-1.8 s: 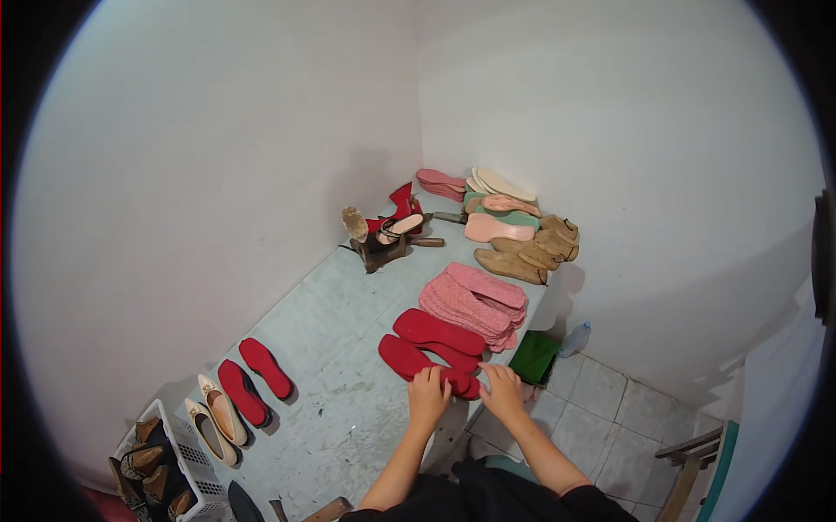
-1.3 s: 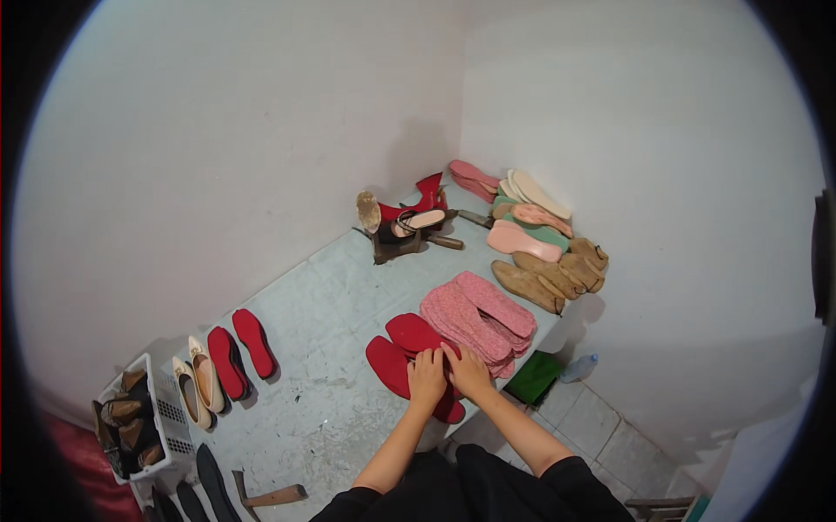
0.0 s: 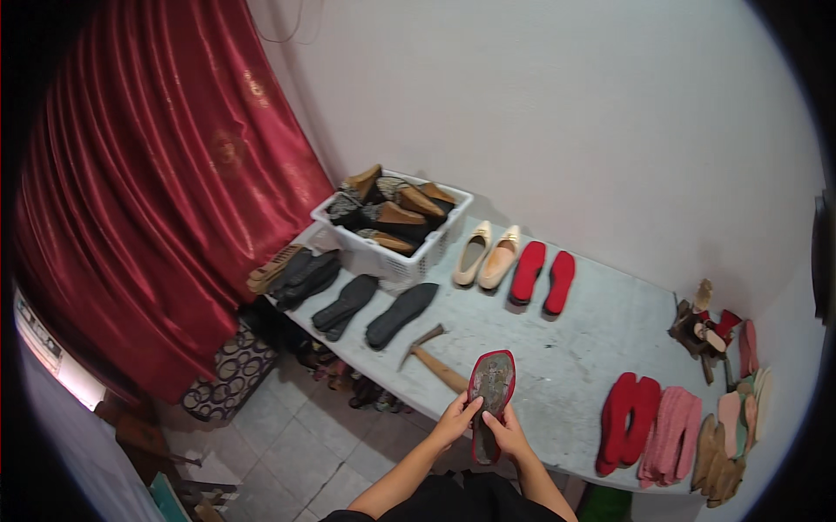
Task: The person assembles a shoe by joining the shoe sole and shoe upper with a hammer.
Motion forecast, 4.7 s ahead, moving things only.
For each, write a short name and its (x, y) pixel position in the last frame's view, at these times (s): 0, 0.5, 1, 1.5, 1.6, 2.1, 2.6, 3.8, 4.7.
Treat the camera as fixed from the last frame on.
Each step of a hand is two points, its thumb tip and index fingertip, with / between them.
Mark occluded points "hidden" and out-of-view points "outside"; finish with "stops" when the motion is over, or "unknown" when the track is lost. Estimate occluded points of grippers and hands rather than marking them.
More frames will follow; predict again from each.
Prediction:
red insole with grey underside: (490, 403) (431, 397) (447, 354) (448, 355) (446, 356) (436, 361) (437, 365) (459, 344) (445, 339)
black ribbed rubber sole: (345, 303) (345, 303) (345, 303) (345, 303) (345, 303) (348, 306) (354, 310) (428, 322) (432, 325)
left hand: (481, 398)/(485, 393) (363, 388)/(367, 385) (385, 346)/(381, 340) (400, 339)/(388, 319) (399, 340)/(388, 321) (359, 319)/(348, 302) (357, 313)/(360, 300) (426, 325)/(427, 298) (430, 324)/(433, 309)
right hand: (484, 414)/(490, 393) (431, 389)/(428, 381) (449, 343)/(442, 340) (452, 340)/(443, 338) (450, 342)/(442, 340) (436, 349)/(429, 346) (438, 353)/(434, 349) (459, 341)/(450, 329) (446, 333)/(450, 330)

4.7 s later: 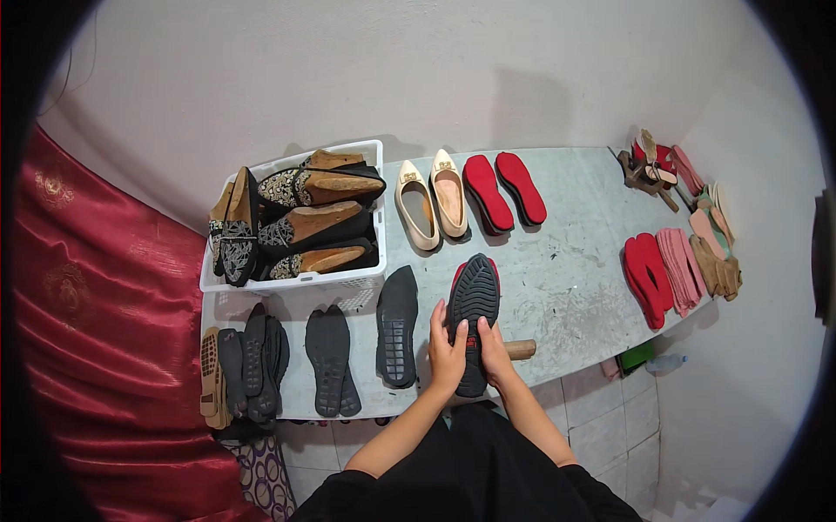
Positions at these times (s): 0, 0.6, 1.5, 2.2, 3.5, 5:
red insole with grey underside: (469, 320) (470, 319) (464, 319) (446, 315) (433, 317) (432, 320)
black ribbed rubber sole: (473, 324) (465, 323) (456, 326) (448, 322) (436, 321) (431, 326)
wooden-handled hammer: (507, 350) (507, 350) (507, 350) (507, 350) (487, 349) (474, 315)
left hand: (461, 322)/(444, 301) (466, 335)/(448, 327) (466, 342)/(441, 332) (457, 335)/(435, 329) (432, 316)/(433, 321) (422, 311)/(421, 302)
right hand: (482, 317)/(472, 309) (486, 290)/(480, 283) (450, 269)/(472, 247) (440, 295)/(452, 250) (480, 356)/(485, 337) (472, 350)/(482, 337)

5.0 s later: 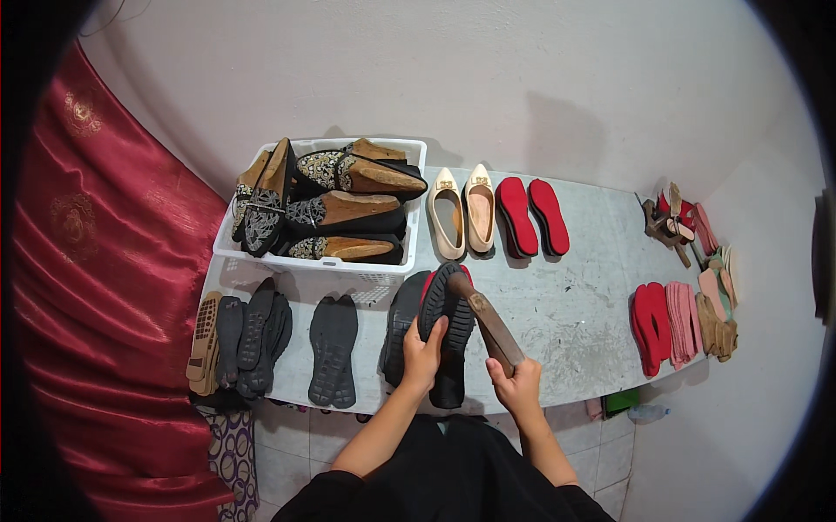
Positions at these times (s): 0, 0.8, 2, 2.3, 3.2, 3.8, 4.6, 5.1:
red insole with grey underside: (448, 329) (447, 332) (442, 341) (441, 339) (439, 330) (432, 317) (423, 305) (410, 299)
black ribbed rubber sole: (448, 334) (446, 337) (447, 345) (445, 343) (439, 334) (433, 321) (425, 309) (411, 303)
wooden-handled hammer: (491, 331) (480, 345) (495, 346) (506, 346) (494, 359) (481, 375) (477, 383) (480, 388)
right hand: (483, 365)/(495, 354) (468, 374)/(480, 362) (475, 374)/(483, 369) (481, 375)/(489, 366) (480, 391)/(487, 386) (475, 399)/(485, 392) (474, 409)/(480, 396) (481, 413)/(484, 403)

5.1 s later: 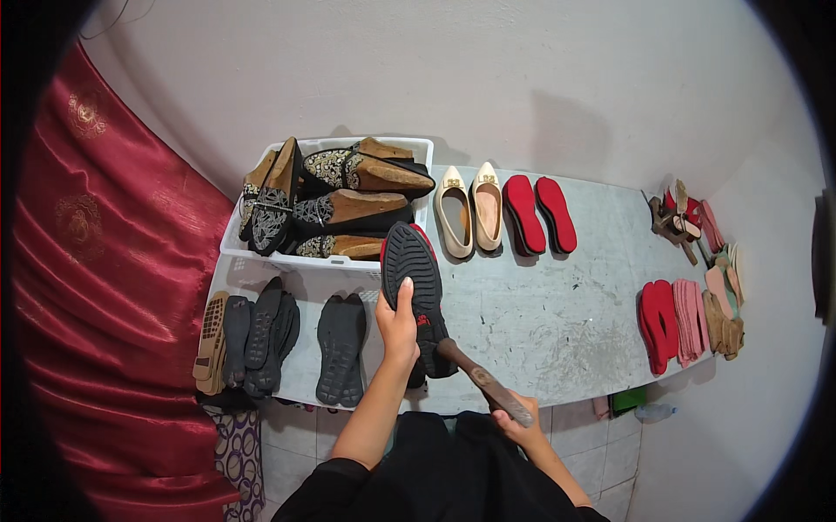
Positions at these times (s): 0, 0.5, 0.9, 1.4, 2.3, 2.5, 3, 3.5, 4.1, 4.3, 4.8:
red insole with grey underside: (417, 298) (407, 290) (411, 291) (432, 297) (464, 314) (466, 316) (464, 315) (456, 313) (462, 315) (459, 317) (453, 314)
black ribbed rubber sole: (418, 301) (410, 294) (414, 294) (434, 301) (465, 318) (470, 320) (466, 319) (458, 317) (464, 319) (464, 320) (458, 317)
wooden-handled hammer: (487, 386) (475, 401) (473, 393) (484, 382) (512, 331) (539, 313) (512, 325) (493, 353) (506, 324) (523, 319) (513, 308)
left hand: (405, 281)/(407, 276) (398, 276)/(400, 269) (403, 278)/(405, 271) (425, 285)/(427, 277) (454, 308)/(447, 297) (468, 312)/(459, 302) (468, 310)/(455, 300) (460, 307)/(443, 302) (464, 309)/(450, 304) (464, 311)/(448, 305) (459, 307)/(441, 302)
right hand: (489, 411)/(492, 400) (485, 420)/(491, 408) (483, 414)/(489, 404) (494, 400)/(499, 390) (513, 364)/(516, 364) (539, 355)/(524, 352) (507, 362)/(510, 356) (499, 386)/(505, 376) (502, 363)/(505, 358) (506, 363)/(506, 355) (494, 346)/(503, 343)

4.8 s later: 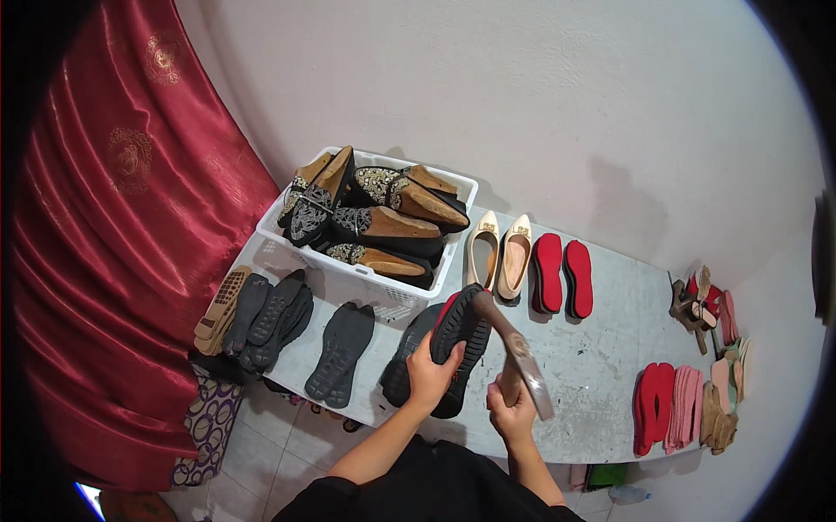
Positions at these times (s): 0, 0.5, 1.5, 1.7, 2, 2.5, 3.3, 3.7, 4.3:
red insole with grey underside: (456, 346) (450, 338) (437, 333) (437, 332) (430, 330) (419, 321) (429, 335) (443, 352) (465, 364)
black ribbed rubber sole: (460, 350) (452, 342) (438, 337) (438, 336) (431, 334) (420, 325) (430, 339) (444, 356) (469, 368)
wooden-handled hammer: (513, 355) (503, 350) (474, 388) (480, 400) (474, 402) (472, 415) (493, 406) (516, 389) (542, 373)
left hand: (463, 341)/(448, 332) (453, 332)/(442, 322) (430, 322)/(430, 315) (427, 321)/(430, 313) (423, 317)/(425, 311) (410, 308)/(410, 301) (421, 324)/(420, 317) (437, 339)/(433, 329) (471, 356)/(461, 346)
right hand: (486, 386)/(495, 385) (488, 374)/(494, 382) (470, 415)/(476, 407) (473, 425)/(479, 418) (470, 430)/(477, 425) (476, 441)/(478, 435) (486, 431)/(487, 422) (496, 418)/(500, 418) (505, 393)/(511, 393)

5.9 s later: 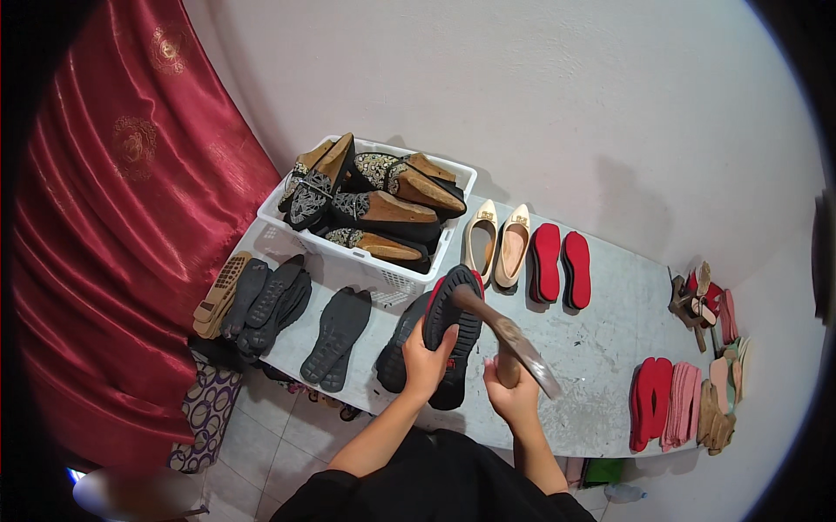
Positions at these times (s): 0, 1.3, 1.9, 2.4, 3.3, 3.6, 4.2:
red insole with grey underside: (451, 334) (387, 302) (388, 303) (421, 320) (443, 341) (444, 340) (451, 343)
black ribbed rubber sole: (453, 338) (388, 305) (389, 306) (422, 324) (444, 345) (446, 344) (454, 347)
wooden-handled hammer: (508, 342) (456, 410) (461, 397) (494, 375) (482, 367) (470, 388) (500, 346)
left hand: (454, 325)/(444, 317) (380, 296)/(379, 288) (380, 299)/(376, 290) (412, 312)/(407, 301) (444, 338)/(435, 324) (448, 337)/(432, 332) (456, 337)/(441, 330)
right hand: (485, 363)/(492, 358) (463, 425)/(469, 421) (464, 419)/(472, 414) (475, 388)/(483, 385) (474, 385)/(479, 380) (468, 399)/(478, 400) (481, 363)/(488, 364)

